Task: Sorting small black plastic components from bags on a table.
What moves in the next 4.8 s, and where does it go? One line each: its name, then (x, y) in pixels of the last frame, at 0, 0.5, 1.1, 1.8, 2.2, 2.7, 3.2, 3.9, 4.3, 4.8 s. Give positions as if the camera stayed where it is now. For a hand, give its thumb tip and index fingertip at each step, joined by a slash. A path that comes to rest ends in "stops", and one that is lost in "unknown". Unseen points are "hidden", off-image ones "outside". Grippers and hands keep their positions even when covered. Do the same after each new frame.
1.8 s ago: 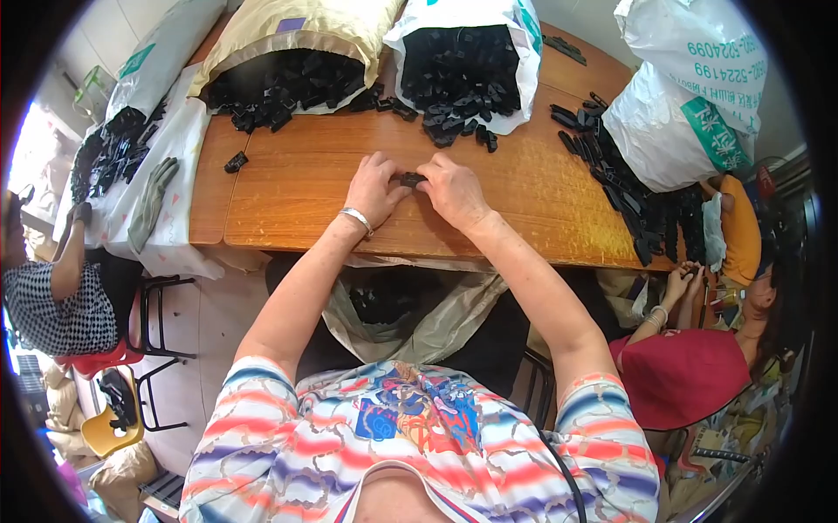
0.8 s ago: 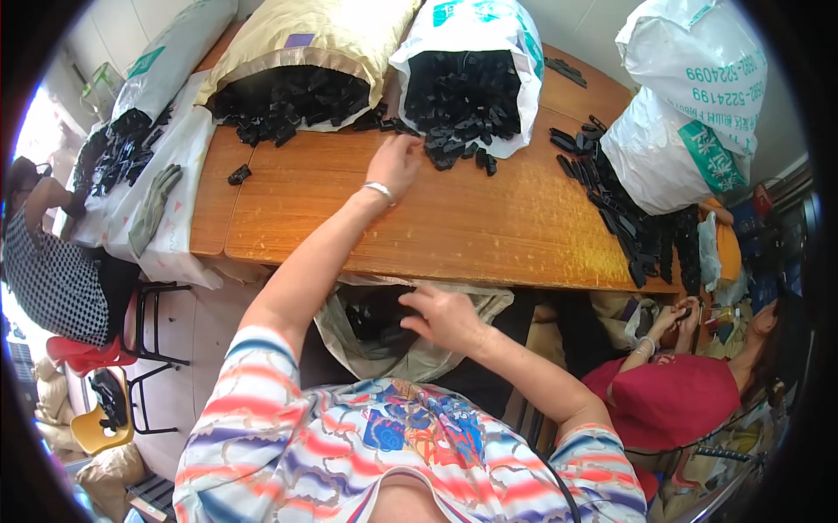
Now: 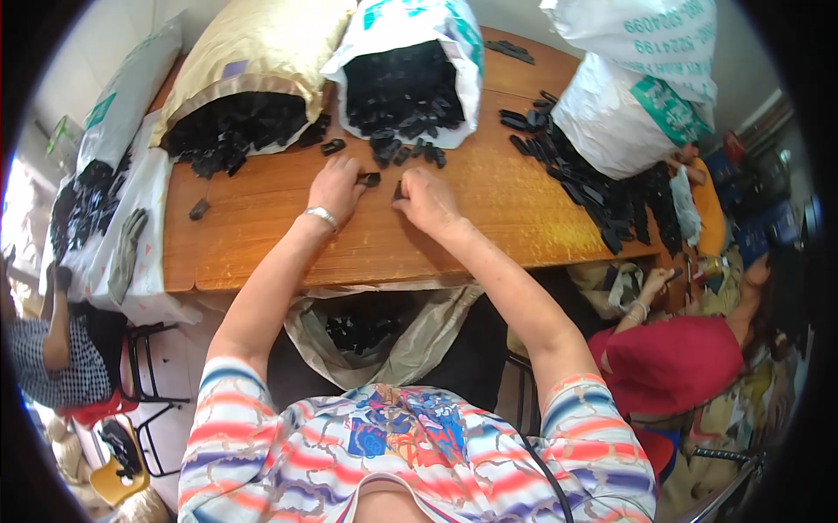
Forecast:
black plastic buckle frame: (369, 179) (374, 219) (378, 215) (375, 216) (374, 216) (370, 216) (380, 266) hidden hidden hidden
black plastic insert: (398, 191) (405, 217) (410, 225) (413, 226) (390, 210) (376, 215) (385, 266) hidden hidden hidden
black plastic buckle frame: (333, 146) (333, 146) (333, 146) (333, 146) (333, 146) (333, 146) (333, 146) (360, 176) (382, 216) (384, 217)
black plastic insert: hidden (415, 190) (415, 190) (415, 190) (415, 190) (415, 190) (415, 190) (410, 192) (412, 204) (415, 208)
left hand: (361, 184)/(358, 174) (368, 226)/(365, 208) (370, 222)/(367, 205) unknown
right hand: (395, 204)/(405, 187) (392, 221)/(413, 216) (418, 231)/(408, 219) (417, 223)/(409, 209) (396, 220)/(392, 205) (390, 226)/(386, 209) (391, 275)/(391, 264) (417, 195)/(411, 180) (413, 207)/(413, 195) (422, 202)/(422, 197)

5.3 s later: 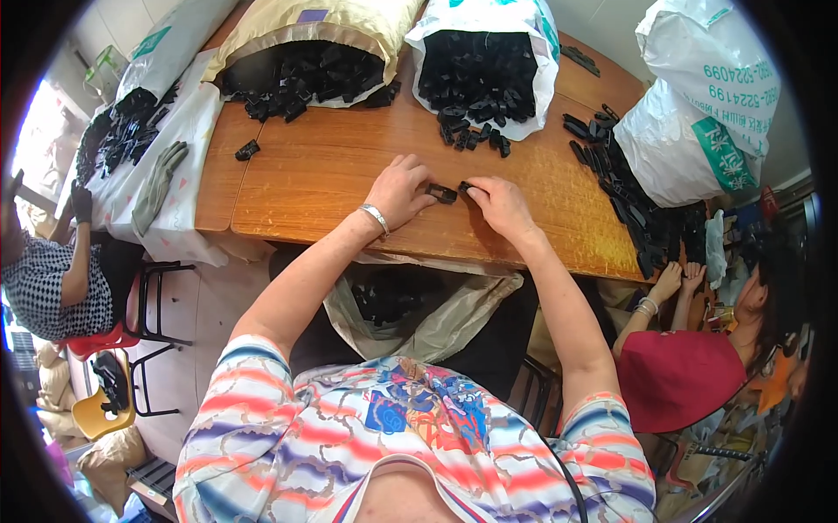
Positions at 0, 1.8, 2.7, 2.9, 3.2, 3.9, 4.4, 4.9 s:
black plastic buckle frame: hidden hidden hidden hidden hidden (418, 176) (415, 189) (412, 203)
black plastic insert: hidden hidden (459, 151) (458, 163) (463, 170) (445, 203) (453, 203) (430, 198)
left hand: (430, 198)/(430, 183) (354, 111)/(348, 76) (407, 97)/(405, 84) (404, 106)/(395, 96) (430, 150)/(437, 130) (407, 179)/(414, 163) (419, 202)/(423, 195) (409, 208)/(407, 188)
right hand: (469, 191)/(469, 181) (424, 246)/(422, 238) (463, 159)/(462, 141) (464, 167)/(461, 150) (465, 178)/(470, 165) (444, 210)/(452, 198) (452, 211)/(462, 202) (432, 206)/(436, 192)

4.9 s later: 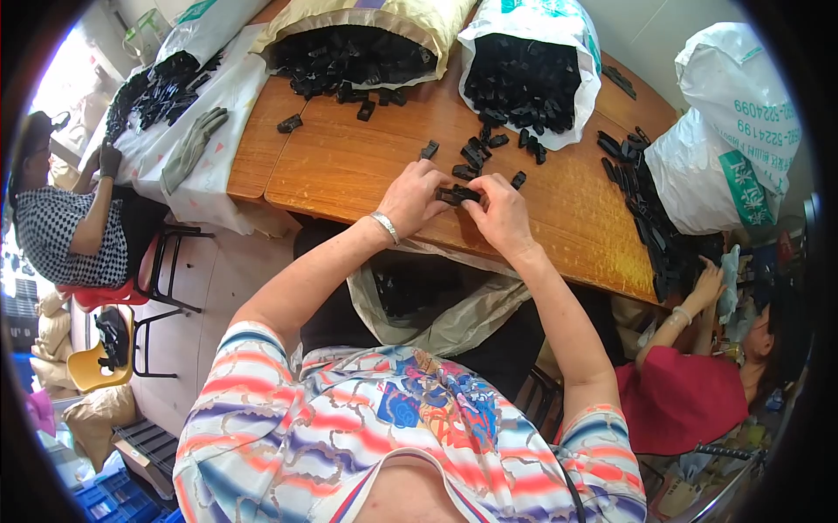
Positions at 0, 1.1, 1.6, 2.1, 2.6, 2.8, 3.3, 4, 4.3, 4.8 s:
black plastic buckle frame: (429, 150) (430, 147) (448, 190) (455, 213) (461, 206) (458, 205) (458, 206) (450, 205) (444, 255) hidden
black plastic insert: (519, 179) (519, 179) (516, 170) (510, 180) (503, 191) (491, 205) (489, 209) (456, 208) (451, 256) hidden
left hand: (444, 201)/(445, 181) (433, 153)/(431, 136) (439, 183)/(435, 177) (442, 206)/(459, 198) (448, 212)/(455, 195) (447, 212)/(452, 192) (447, 213)/(449, 197) (446, 213)/(448, 197) (450, 175)/(449, 168) (468, 190)/(466, 178)
right hand: (467, 202)/(472, 189) (458, 251)/(458, 241) (521, 186)/(513, 170) (515, 167)/(529, 163) (498, 201)/(497, 188) (511, 212)/(502, 201) (490, 216)/(493, 201) (460, 220)/(462, 197) (453, 265)/(457, 251) (497, 148)/(494, 132)

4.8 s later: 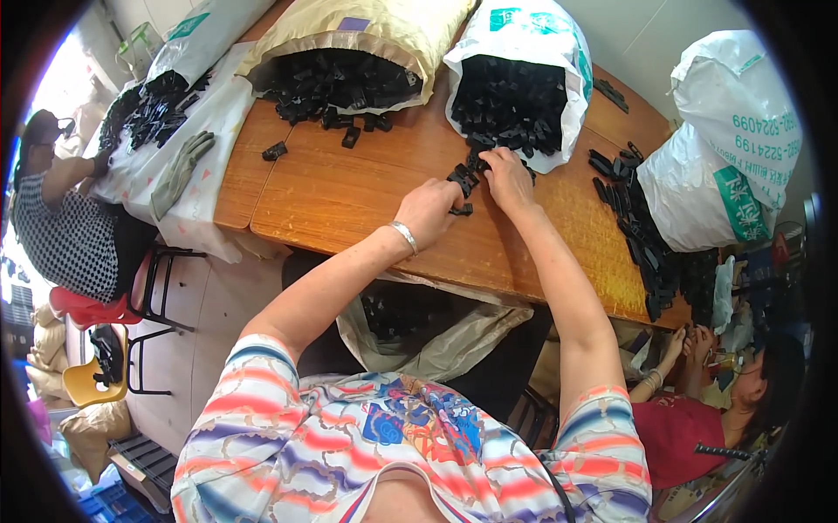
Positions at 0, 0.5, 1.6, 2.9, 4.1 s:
black plastic buckle frame: (461, 209) (456, 217) (440, 217) hidden hidden
black plastic insert: (482, 163) (485, 209) (448, 219) hidden hidden
black plastic buckle frame: hidden (451, 186) (451, 186) (447, 215) (435, 245)
black plastic insert: hidden (469, 158) (469, 158) (478, 168) (440, 246)
left hand: (453, 215)/(452, 203) (441, 227)/(448, 221) (438, 222)/(438, 203) (438, 221)/(439, 204) (421, 208)/(431, 207)
right hand: (484, 170)/(480, 154) (488, 200)/(492, 199) (456, 230)/(450, 203) (476, 177)/(477, 161) (447, 257)/(442, 230)

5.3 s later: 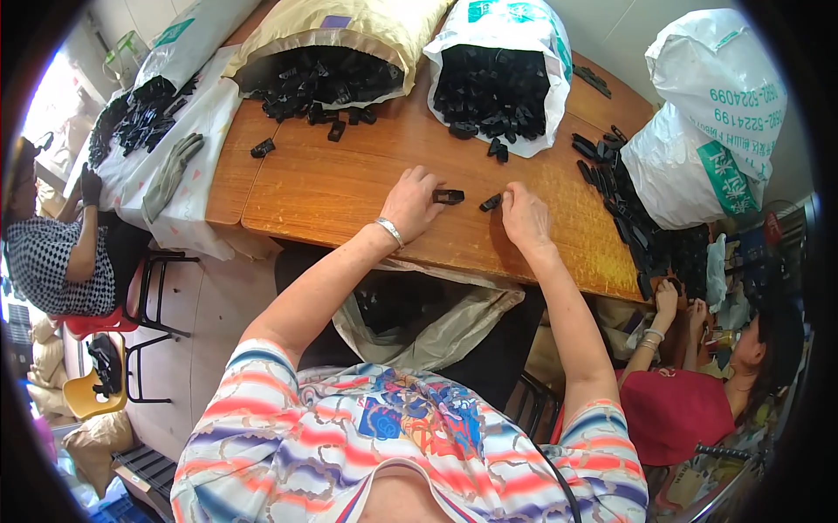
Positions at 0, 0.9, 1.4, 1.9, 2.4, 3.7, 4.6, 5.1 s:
black plastic buckle frame: (448, 196) (443, 195) (434, 248) hidden hidden hidden hidden hidden
black plastic insert: (491, 203) (457, 197) (441, 251) hidden hidden hidden hidden hidden
black plastic buckle frame: (262, 148) (262, 148) (262, 148) (349, 157) (375, 182) hidden hidden hidden
bunch of black plastic parts: hidden hidden (295, 89) (295, 89) (297, 93) (367, 141) stops
black plastic buckle frame: hidden hidden hidden hidden hidden hidden (396, 193) (431, 223)
left hand: (439, 203)/(441, 185) (438, 205)/(438, 190) (378, 178)/(384, 159) (343, 136)/(341, 118) (285, 64)/(270, 62) (300, 117)/(286, 110) (386, 198)/(395, 187) (422, 222)/(426, 216)
right hand: (505, 194)/(509, 187) (458, 201)/(456, 190) (448, 255)/(443, 238) (409, 302)/(403, 288) (413, 317)/(405, 308) (414, 343)/(407, 336) (472, 144)/(469, 130) (464, 184)/(479, 173)

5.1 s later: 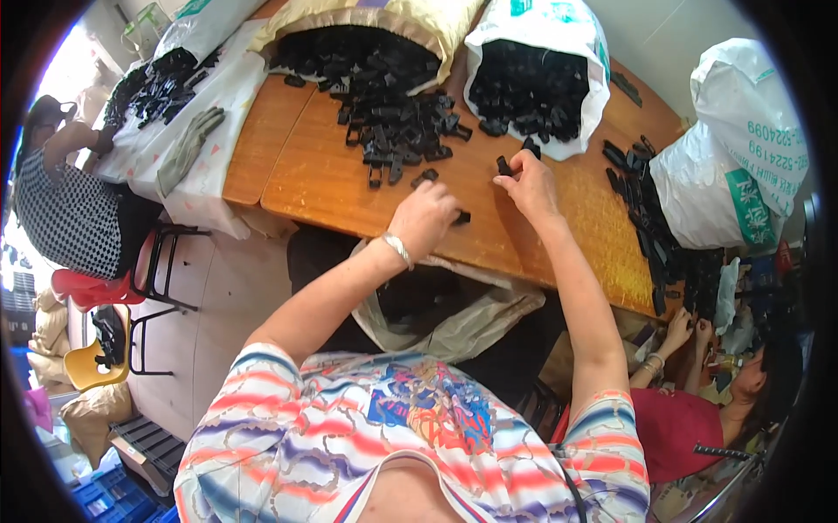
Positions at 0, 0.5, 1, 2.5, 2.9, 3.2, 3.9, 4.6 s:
black plastic insert: (504, 167) (475, 212) (458, 213) hidden hidden hidden hidden hidden
black plastic buckle frame: (426, 177) (426, 177) (426, 177) (462, 206) (442, 202) (441, 203) (443, 203) (447, 236)
black plastic insert: hidden hidden hidden (533, 168) (456, 204) (452, 203) (453, 205) (452, 238)
left hand: (451, 214)/(456, 209) (442, 219)/(442, 201) (443, 220)/(445, 203) (454, 217)/(464, 205) (442, 213)/(439, 194) (444, 212)/(439, 196) (445, 212)/(439, 198) (427, 216)/(425, 193)
right hand: (495, 180)/(511, 171) (479, 220)/(479, 205) (466, 221)/(461, 208) (528, 170)/(535, 165) (458, 209)/(454, 197) (457, 212)/(453, 199) (459, 210)/(454, 199) (461, 246)/(456, 226)

